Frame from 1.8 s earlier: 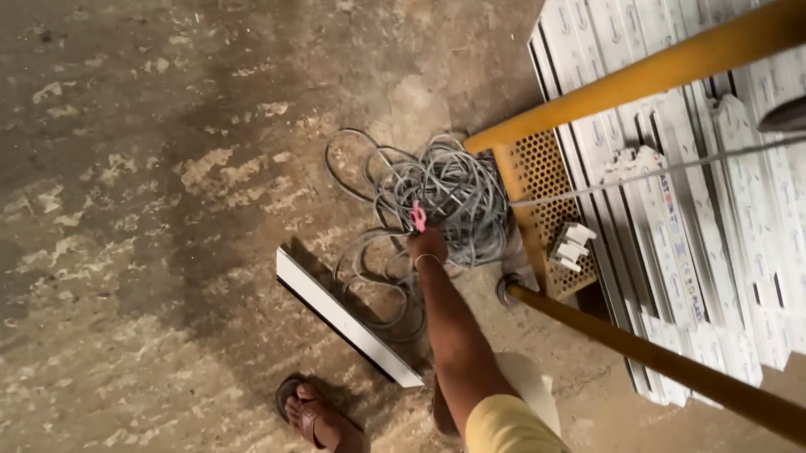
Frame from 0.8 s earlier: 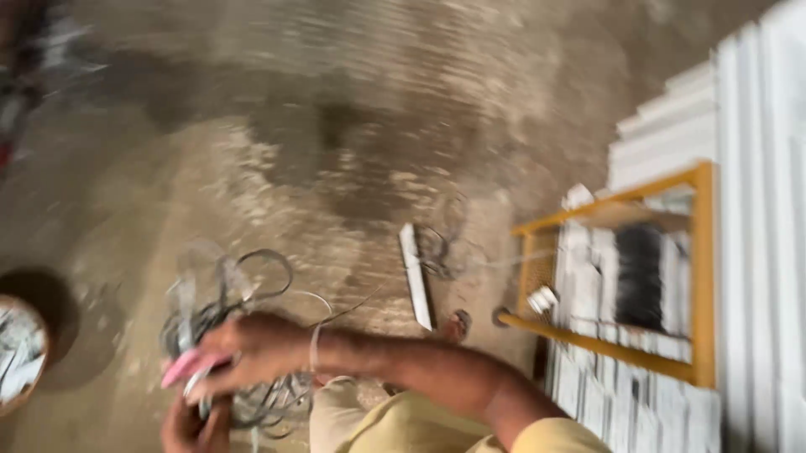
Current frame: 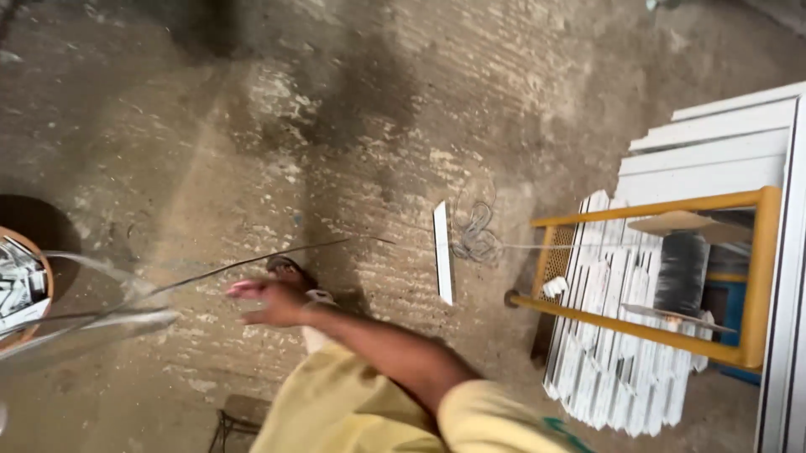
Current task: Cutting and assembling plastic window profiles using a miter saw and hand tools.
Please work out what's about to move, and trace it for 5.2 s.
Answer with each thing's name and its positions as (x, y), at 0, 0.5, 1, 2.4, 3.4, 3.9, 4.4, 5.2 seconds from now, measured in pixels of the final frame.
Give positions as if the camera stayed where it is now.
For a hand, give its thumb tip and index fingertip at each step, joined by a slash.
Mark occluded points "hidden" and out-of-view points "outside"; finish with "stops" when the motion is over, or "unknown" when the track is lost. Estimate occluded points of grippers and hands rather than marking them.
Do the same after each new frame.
pink-handled scissors: (246, 289) (105, 266) outside outside outside outside outside outside
tangled grey sealing strip: (88, 315) outside outside outside hidden outside outside outside
right hand: (241, 322)/(230, 293) (49, 299)/(46, 278) outside outside unknown

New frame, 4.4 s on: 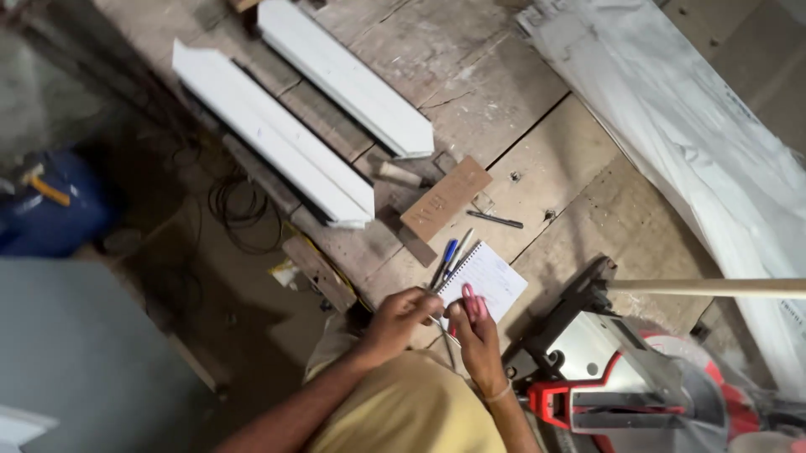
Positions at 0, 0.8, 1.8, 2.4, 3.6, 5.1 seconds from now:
pink-handled scissors: (472, 303) (491, 299) stops
tangled grey sealing strip: (445, 337) (287, 342) (433, 366) (528, 387) stops
white mitred profile with printed film: (23, 425) (23, 425) (140, 294) (461, 234) (456, 227) (457, 228)
left hand: (429, 302)/(437, 306) (270, 335)/(278, 332) (159, 371)/(205, 347) (495, 290)/(510, 294) (495, 279)/(521, 298) (493, 282)/(519, 302)
right hand: (458, 309)/(463, 300) (300, 351)/(295, 340) (433, 382)/(431, 373) (537, 401)/(535, 388) (537, 386)/(536, 378) (525, 385)/(530, 376)

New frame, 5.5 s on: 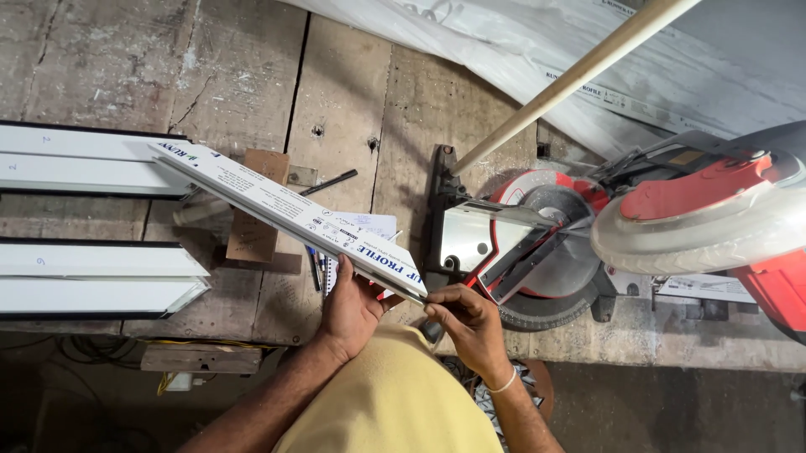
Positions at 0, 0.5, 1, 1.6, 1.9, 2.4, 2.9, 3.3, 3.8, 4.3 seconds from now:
tangled grey sealing strip: (424, 305) (429, 316) (428, 315) (423, 328) (412, 320) (411, 303) (415, 303) (423, 297) (415, 273) (438, 404)
white mitred profile with printed film: (292, 216) (288, 210) (291, 212) (289, 140) (338, 113) (327, 117) (405, 71) (429, 87) (249, 82) (248, 117)
left hand: (338, 255)/(378, 247) (338, 252)/(377, 246) (358, 267)/(376, 251) (391, 289)/(386, 278) (375, 249)/(374, 259) (371, 226)/(382, 210) (414, 278)/(404, 267) (417, 254)/(411, 237) (354, 188)/(359, 177) unknown

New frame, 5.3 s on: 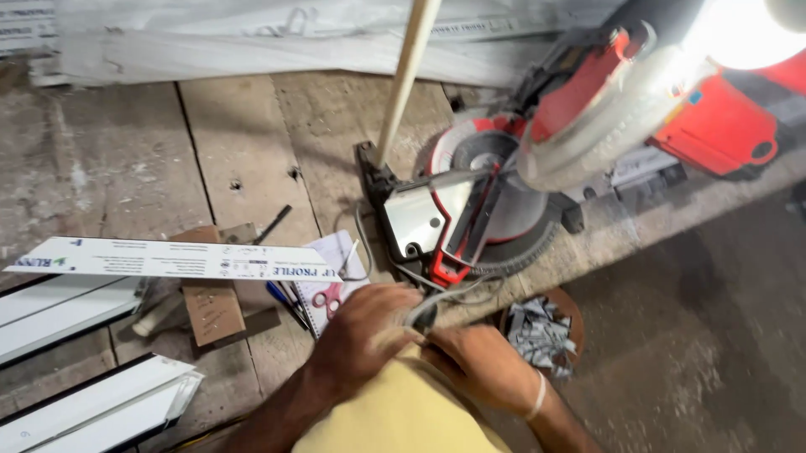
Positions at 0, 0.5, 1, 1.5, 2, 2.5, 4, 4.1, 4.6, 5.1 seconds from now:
tangled grey sealing strip: (428, 306) (496, 243) (438, 214) (455, 263) (434, 190) (366, 186) (362, 192) (365, 185) (333, 173) (313, 169)
white mitred profile with printed film: (176, 259) (176, 259) (176, 259) (176, 259) (176, 259) (176, 259) (208, 125) (189, 121) (220, 196) (246, 232)
left hand: (409, 329)/(403, 298) (326, 223)/(321, 218) (268, 155)/(268, 145) (436, 260)/(447, 250) (349, 184)/(346, 160) (255, 296)/(264, 296) (298, 274)/(290, 266) (284, 262)/(280, 255) (179, 211)/(183, 208) (124, 213)/(137, 221)
right hand: (436, 355)/(439, 339) (650, 313)/(646, 312) (609, 312)/(607, 304) (545, 298)/(550, 286) (547, 239)/(546, 227) (471, 239)/(479, 224) (310, 226)/(311, 239) (310, 229)/(313, 241) (324, 248)/(332, 260) (337, 266)/(342, 276)

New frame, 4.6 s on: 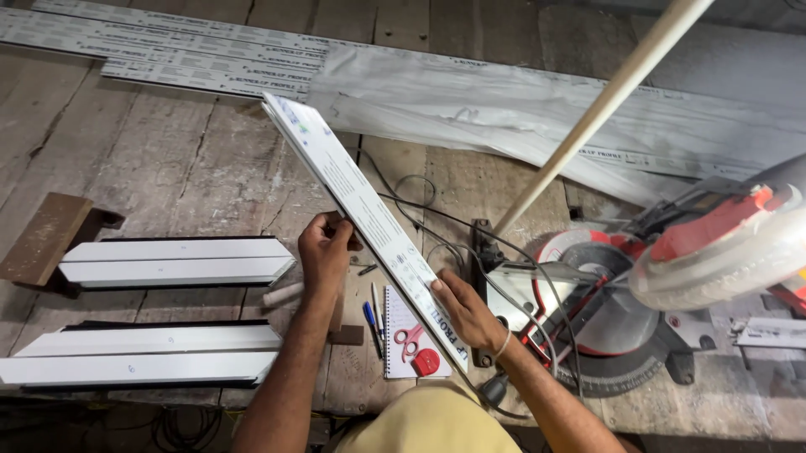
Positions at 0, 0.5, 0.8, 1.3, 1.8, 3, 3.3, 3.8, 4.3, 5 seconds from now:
pink-handled scissors: (411, 338) (411, 338) (411, 338) (411, 338) (421, 328) (515, 408) (501, 393) (504, 384) (499, 379) (444, 351)
tangled grey sealing strip: (453, 233) (438, 225) (437, 223) (493, 255) stops
white mitred profile with printed film: (368, 220) (369, 254) (369, 264) (362, 266) (372, 275) (383, 282) (379, 283) (383, 283) (381, 284) (350, 285)
left hand: (348, 218)/(350, 218) (312, 209)/(315, 217) (292, 213)/(299, 222) (293, 252)/(307, 262) (425, 344)/(418, 335) (490, 352)/(494, 324) (462, 324)/(483, 295) (461, 332)/(484, 302) (459, 331)/(480, 302) (391, 306)/(409, 264)
right hand: (436, 283)/(435, 297) (437, 303)/(435, 316) (433, 309)/(432, 322) (446, 283)/(446, 288) (470, 295)/(469, 289) (513, 421)/(505, 411) (507, 412)/(496, 404) (511, 393)/(504, 387) (504, 393)/(501, 387) (458, 357)/(462, 358)

